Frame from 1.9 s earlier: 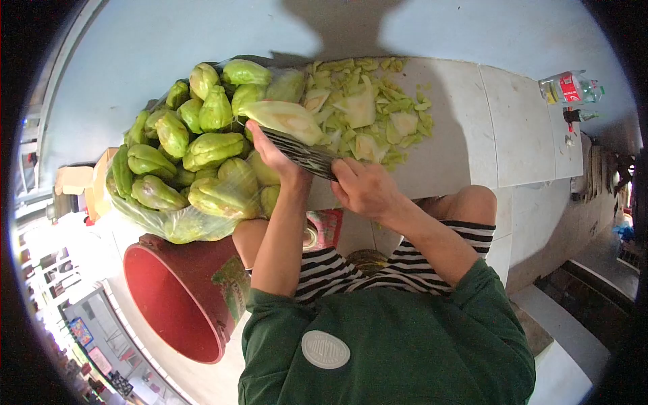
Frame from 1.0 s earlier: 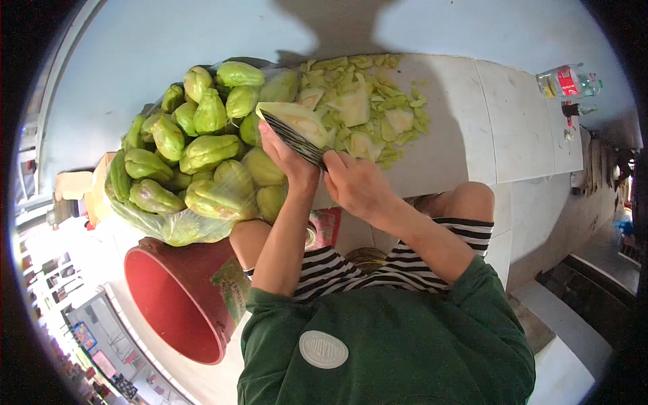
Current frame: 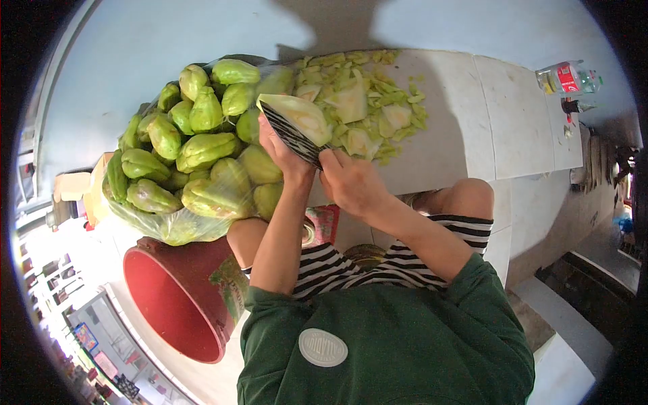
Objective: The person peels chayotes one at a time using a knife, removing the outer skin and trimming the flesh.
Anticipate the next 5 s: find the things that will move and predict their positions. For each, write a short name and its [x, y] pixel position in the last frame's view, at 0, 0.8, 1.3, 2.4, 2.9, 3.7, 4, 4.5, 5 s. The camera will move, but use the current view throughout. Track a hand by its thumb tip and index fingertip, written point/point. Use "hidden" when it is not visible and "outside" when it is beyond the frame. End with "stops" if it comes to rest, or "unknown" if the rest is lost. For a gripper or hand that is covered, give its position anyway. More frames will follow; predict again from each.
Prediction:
black patterned cleaver knife: [295, 138] [310, 128] [323, 127] [341, 111] [343, 110] [375, 83] [396, 72] [341, 107] [341, 108]
peeled pale chayote half: [299, 116] [300, 112] [269, 111] [310, 128] [310, 128] [278, 114] [267, 114] [284, 117] [289, 121]
left hand: [257, 119]/[283, 102] [273, 104]/[294, 93] [236, 108]/[263, 86] [270, 101]/[307, 92] [269, 103]/[301, 92] [236, 105]/[274, 83] [226, 107]/[265, 80] [241, 102]/[283, 85] [253, 102]/[284, 89]
right hand: [323, 172]/[326, 163] [329, 157]/[336, 150] [336, 153]/[345, 146] [350, 127]/[361, 146] [348, 128]/[358, 146] [369, 107]/[378, 127] [384, 95]/[398, 102] [346, 126]/[361, 129] [346, 128]/[363, 138]

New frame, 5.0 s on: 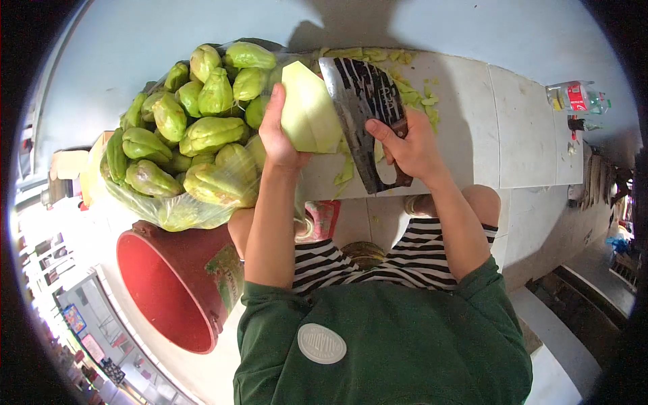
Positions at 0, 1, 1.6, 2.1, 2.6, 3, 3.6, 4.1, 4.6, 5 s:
black patterned cleaver knife: [363, 103] [362, 98] [364, 97] [360, 98] [412, 77] [411, 76] [396, 80] [377, 83] [381, 87] [348, 127]
peeled pale chayote half: [309, 110] [321, 118] [330, 122] [332, 125] [282, 104] [278, 103] [278, 99] [298, 91] [307, 95] [332, 94]
left hand: [274, 86]/[306, 77] [279, 93]/[315, 87] [300, 89]/[331, 94] [302, 90]/[338, 88] [241, 94]/[284, 68] [243, 97]/[278, 75] [233, 95]/[274, 73] [332, 103]/[309, 77] [338, 110]/[306, 76] [338, 119]/[326, 88]
right hand: [368, 123]/[381, 135] [362, 125]/[374, 136] [363, 124]/[375, 136] [361, 122]/[368, 134] [386, 113]/[407, 106] [394, 103]/[413, 99] [394, 103]/[406, 106] [383, 110]/[392, 100] [382, 117]/[389, 112] [376, 144]/[375, 134]

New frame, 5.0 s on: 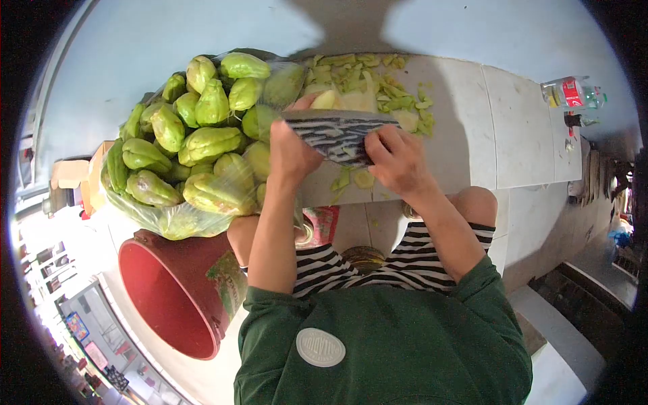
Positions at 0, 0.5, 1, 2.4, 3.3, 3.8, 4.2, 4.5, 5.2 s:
black patterned cleaver knife: [339, 135] [353, 106] [362, 98] [378, 123] [484, 156] [470, 152] [462, 150] [458, 151] [422, 142]
peeled pale chayote half: [324, 102] [307, 112] [252, 125] [259, 123] hidden hidden hidden hidden hidden
yellowish-green whole chayote: [216, 194] [216, 194] [216, 194] [216, 194] [216, 194] [216, 194] [224, 200] [224, 190] [289, 218]
left hand: [330, 127]/[318, 97] [307, 114]/[309, 97] [245, 99]/[269, 79] [269, 131]/[256, 111] [198, 297]/[202, 292] [185, 177]/[172, 170] [220, 181]/[206, 169] [218, 186]/[194, 175] [229, 207]/[299, 173]
right hand: [368, 150]/[366, 141] [375, 133]/[378, 124] [376, 119]/[383, 117] [393, 146]/[398, 140] [485, 181]/[489, 181] [471, 182]/[478, 160] [463, 181]/[470, 159] [457, 177]/[466, 155] [434, 173]/[440, 154]

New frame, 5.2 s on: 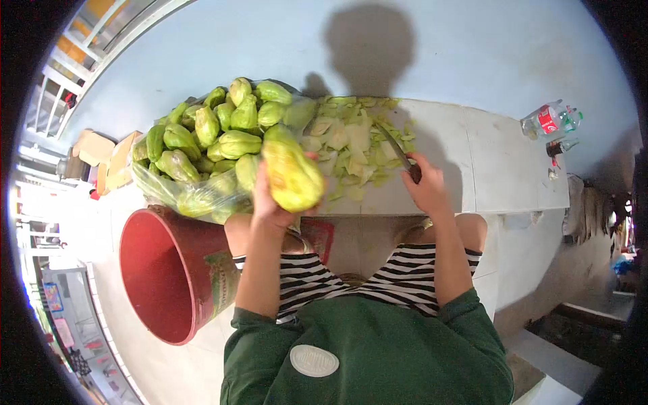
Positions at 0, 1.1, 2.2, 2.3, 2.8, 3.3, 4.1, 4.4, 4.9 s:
black patterned cleaver knife: [396, 149] [367, 149] [383, 135] [382, 137] [369, 145] [363, 149] [351, 151] [365, 131] [369, 131]
yellowish-green whole chayote: [293, 174] [344, 141] [336, 140] [339, 146] [309, 124] [323, 129] [331, 131] [331, 136] [331, 122]
left hand: [253, 161]/[304, 152] [353, 154]/[346, 123] [320, 127]/[342, 121] [321, 125]/[340, 123] [284, 122]/[297, 114] [335, 143]/[328, 128] [341, 157]/[337, 135] [340, 157]/[336, 125] [327, 140]/[341, 123]
right hand: [406, 172]/[410, 158] [382, 173]/[381, 148] [390, 147]/[394, 147] [388, 154]/[394, 149] [380, 161]/[384, 155] [378, 169]/[377, 149] [367, 168]/[365, 150] [380, 150]/[382, 141] [377, 150]/[382, 141]

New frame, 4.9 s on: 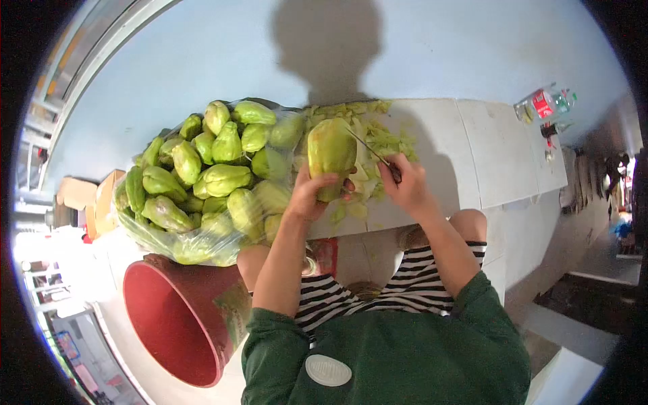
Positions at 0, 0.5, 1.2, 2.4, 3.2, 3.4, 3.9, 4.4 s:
black patterned cleaver knife: [372, 152] [352, 176] [359, 163] [366, 169] [374, 146] [377, 151] [351, 185] [375, 154]
yellowish-green whole chayote: [331, 154] [330, 149] [326, 160] [325, 167] [326, 166] [315, 162] [321, 163] [320, 164]
left hand: [330, 178]/[340, 150] [345, 172]/[322, 138] [344, 176]/[324, 144] [339, 184]/[315, 148] [342, 185]/[314, 148] [335, 182]/[304, 148] [335, 174]/[312, 152] [338, 184]/[313, 151]
right hand: [382, 173]/[387, 162] [372, 190]/[368, 173] [379, 177]/[381, 168] [382, 187]/[385, 170] [386, 163]/[392, 155] [386, 170]/[389, 158] [373, 202]/[370, 179] [382, 168]/[385, 156]

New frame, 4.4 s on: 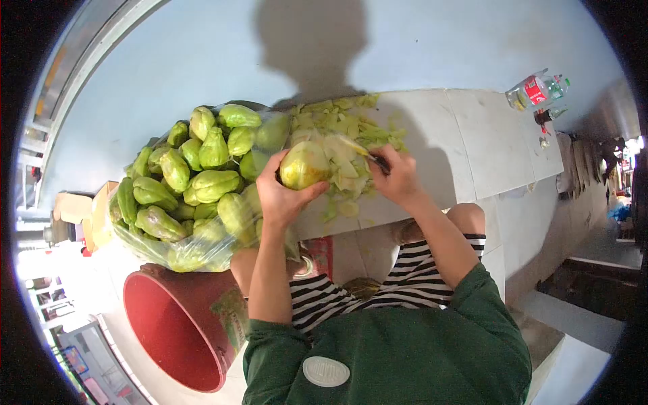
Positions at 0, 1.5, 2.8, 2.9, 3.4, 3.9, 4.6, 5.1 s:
black patterned cleaver knife: [361, 151] [350, 150] [351, 147] [358, 143] [358, 129] [350, 153] [332, 188] [335, 186]
yellowish-green whole chayote: [305, 165] [292, 159] [305, 158] [302, 159] [276, 155] [300, 171] [281, 167] [289, 171]
left hand: [324, 184]/[297, 151] [310, 176]/[288, 150] [318, 176]/[286, 147] [319, 178]/[293, 155] [242, 165]/[281, 140] [276, 169]/[304, 150] [255, 165]/[286, 145] [261, 170]/[286, 149]
right hand: [369, 165]/[372, 153] [361, 162]/[367, 158] [362, 161]/[367, 149] [365, 155]/[370, 145] [368, 147]/[375, 144] [367, 171]/[370, 160] [351, 209]/[349, 181] [355, 207]/[350, 179]

